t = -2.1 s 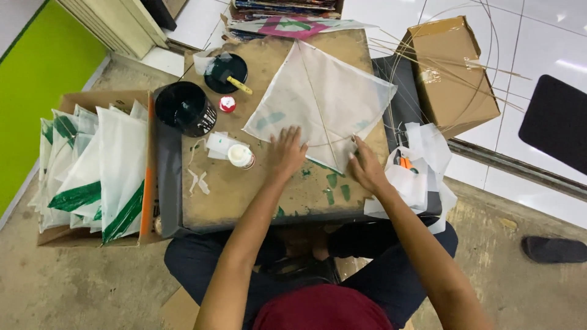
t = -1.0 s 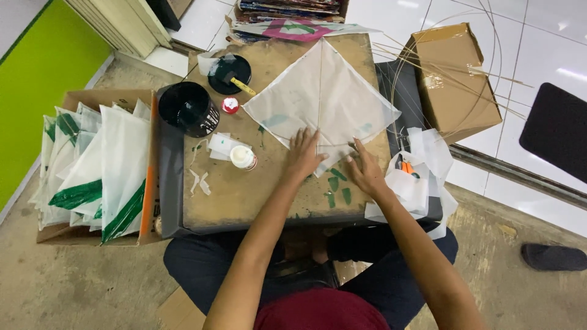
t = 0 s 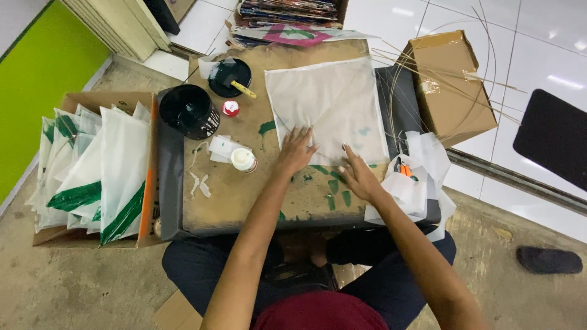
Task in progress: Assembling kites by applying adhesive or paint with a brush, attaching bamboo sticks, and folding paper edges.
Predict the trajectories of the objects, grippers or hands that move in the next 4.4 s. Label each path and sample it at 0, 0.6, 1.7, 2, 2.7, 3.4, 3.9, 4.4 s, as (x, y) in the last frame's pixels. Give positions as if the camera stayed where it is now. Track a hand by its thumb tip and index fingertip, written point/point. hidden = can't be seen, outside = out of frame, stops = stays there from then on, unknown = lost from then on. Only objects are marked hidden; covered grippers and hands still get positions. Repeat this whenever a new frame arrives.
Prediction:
white diamond kite with bamboo frame: (327, 112) (318, 107) stops
small white glue jar: (243, 159) (243, 159) (240, 161) (245, 160) (265, 163) (266, 164) (266, 163) (244, 159)
left hand: (318, 143)/(312, 127) (288, 145)/(292, 129) (239, 173)/(228, 149) (242, 177)/(236, 153) (255, 175)/(261, 152) (254, 175)/(262, 155) (255, 177)/(260, 154) (253, 164)/(228, 139)
right hand: (339, 168)/(345, 145) (324, 141)/(333, 119) (256, 167)/(239, 156) (265, 169)/(249, 158) (285, 175)/(271, 166) (279, 182)/(267, 171) (275, 177)/(265, 164) (329, 150)/(321, 133)

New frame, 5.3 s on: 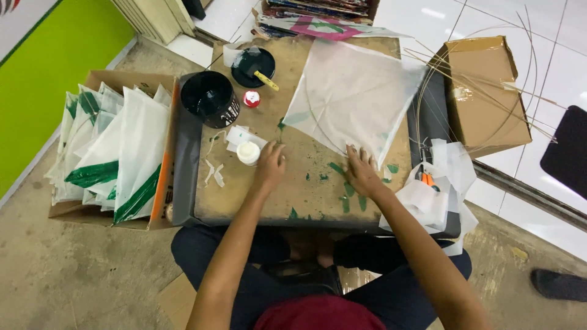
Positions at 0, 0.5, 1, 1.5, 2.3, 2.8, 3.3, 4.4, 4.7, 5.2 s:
white diamond kite with bamboo frame: (353, 102) (357, 103) (356, 100) (359, 97) (359, 97) (360, 102) (357, 101) (358, 100) (364, 105) (354, 126)
left hand: (282, 156)/(284, 144) (275, 148)/(279, 135) (277, 136)/(280, 120) (278, 133)/(280, 118) (282, 130)/(282, 115) (281, 139)/(286, 126) (286, 129)/(288, 121) (282, 130)/(287, 124) (288, 137)/(290, 131) (297, 172)/(295, 168)
right hand: (342, 167)/(346, 144) (321, 162)/(315, 139) (294, 144)/(294, 124) (290, 141)/(287, 120) (298, 134)/(296, 119) (300, 149)/(292, 128) (312, 137)/(313, 114) (320, 144)/(326, 116) (326, 155)/(328, 125) (326, 177)/(321, 147)

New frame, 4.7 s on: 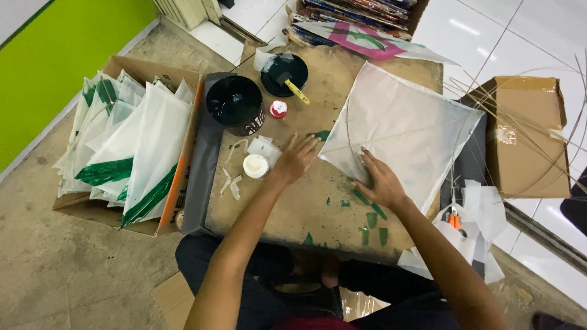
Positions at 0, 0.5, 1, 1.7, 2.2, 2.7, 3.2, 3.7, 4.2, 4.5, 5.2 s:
white diamond kite with bamboo frame: (400, 134) (387, 157) (386, 161) (386, 163) (386, 162) (386, 162) (387, 164) stops
left hand: (313, 157)/(316, 151) (321, 200)/(318, 194) (319, 207)/(321, 198) (316, 204)/(319, 201) (320, 203)/(319, 198) (319, 200)/(319, 195) (317, 195)/(312, 167) (319, 198)/(311, 173) (317, 199)/(308, 172) (318, 181)/(308, 158) (239, 185)/(237, 163)
right hand: (352, 183)/(359, 152) (349, 206)/(350, 176) (349, 205)/(355, 180) (339, 208)/(347, 186) (340, 209)/(349, 186) (341, 208)/(349, 186) (340, 207)/(348, 186) (339, 207)/(348, 186) (341, 207)/(349, 184) (355, 200)/(362, 177) (277, 184)/(257, 169)

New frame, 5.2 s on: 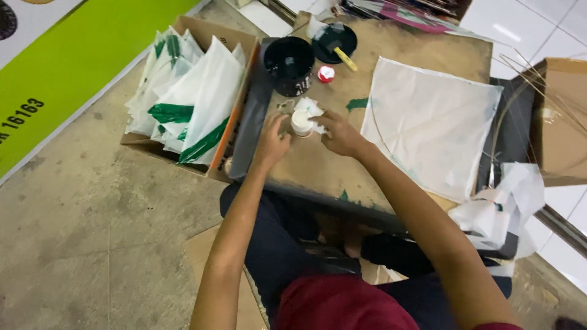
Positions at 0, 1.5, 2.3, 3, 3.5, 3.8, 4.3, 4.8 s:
white diamond kite with bamboo frame: (429, 126) (429, 126) (429, 123) (420, 114) (416, 110) (415, 110) (424, 112) (420, 114)
small white glue jar: (302, 122) (326, 137) (311, 126) stops
left hand: (288, 133)/(288, 114) (317, 144)/(330, 125) (325, 122)/(311, 98) (346, 140)/(345, 120) (353, 148)/(357, 132) (361, 158)/(366, 146) (362, 165)/(369, 159) (353, 155)/(355, 145)
right hand: (324, 134)/(307, 117) (332, 165)/(321, 146) (413, 158)/(423, 137) (398, 153)/(407, 130) (394, 163)/(396, 137) (390, 162)/(399, 136) (398, 171)/(387, 153) (389, 159)/(394, 136)

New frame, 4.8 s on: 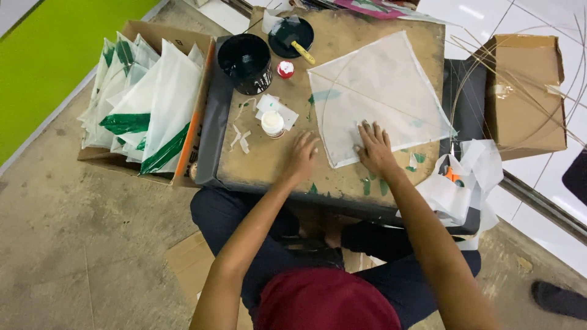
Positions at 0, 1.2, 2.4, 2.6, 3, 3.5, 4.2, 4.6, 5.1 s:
white diamond kite with bamboo frame: (378, 101) (386, 115) (386, 113) (386, 106) stops
left hand: (316, 148)/(318, 137) (304, 152)/(304, 137) (307, 140)/(312, 130) (308, 141)/(314, 131) (314, 134)/(319, 124) (314, 136)/(317, 122) (315, 138)/(316, 123) (315, 138)/(318, 122) (317, 141)/(321, 128)
right hand: (355, 148)/(357, 125) (328, 179)/(321, 161) (326, 159)/(334, 133) (351, 165)/(353, 143) (347, 157)/(352, 134) (338, 162)/(339, 136) (329, 158)/(330, 137) (354, 153)/(351, 131) (357, 150)/(354, 132)

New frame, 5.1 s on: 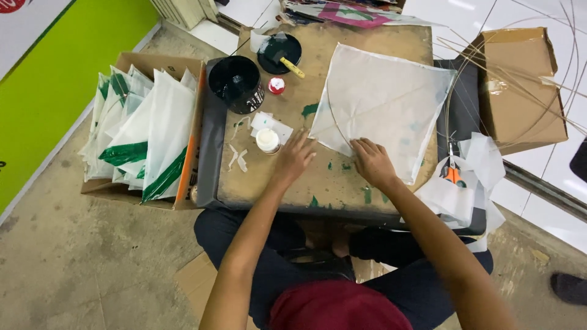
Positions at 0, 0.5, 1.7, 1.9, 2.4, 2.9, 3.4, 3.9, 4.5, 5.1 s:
white diamond kite with bamboo frame: (382, 111) (384, 109) (379, 106) (379, 108) (380, 113) (380, 113) (380, 113) (380, 113) (397, 114) (396, 112)
small white glue jar: (268, 140) (268, 140) (268, 140) (268, 140) (266, 140) (297, 149) (301, 150) (281, 143) stops
left hand: (314, 153)/(317, 140) (320, 143)/(321, 141) (310, 120)/(312, 104) (296, 113)/(301, 100) (277, 152)/(254, 123) (293, 161)/(296, 135) (292, 160)/(300, 139) (290, 155)/(270, 121) (321, 151)/(327, 141) (317, 141)/(317, 120)
right hand: (355, 158)/(349, 141) (352, 161)/(351, 143) (349, 137)/(348, 120) (345, 127)/(344, 110) (295, 143)/(282, 129) (315, 164)/(304, 148) (310, 176)/(302, 159) (353, 144)/(353, 122) (353, 149)/(352, 126) (343, 134)/(331, 123)

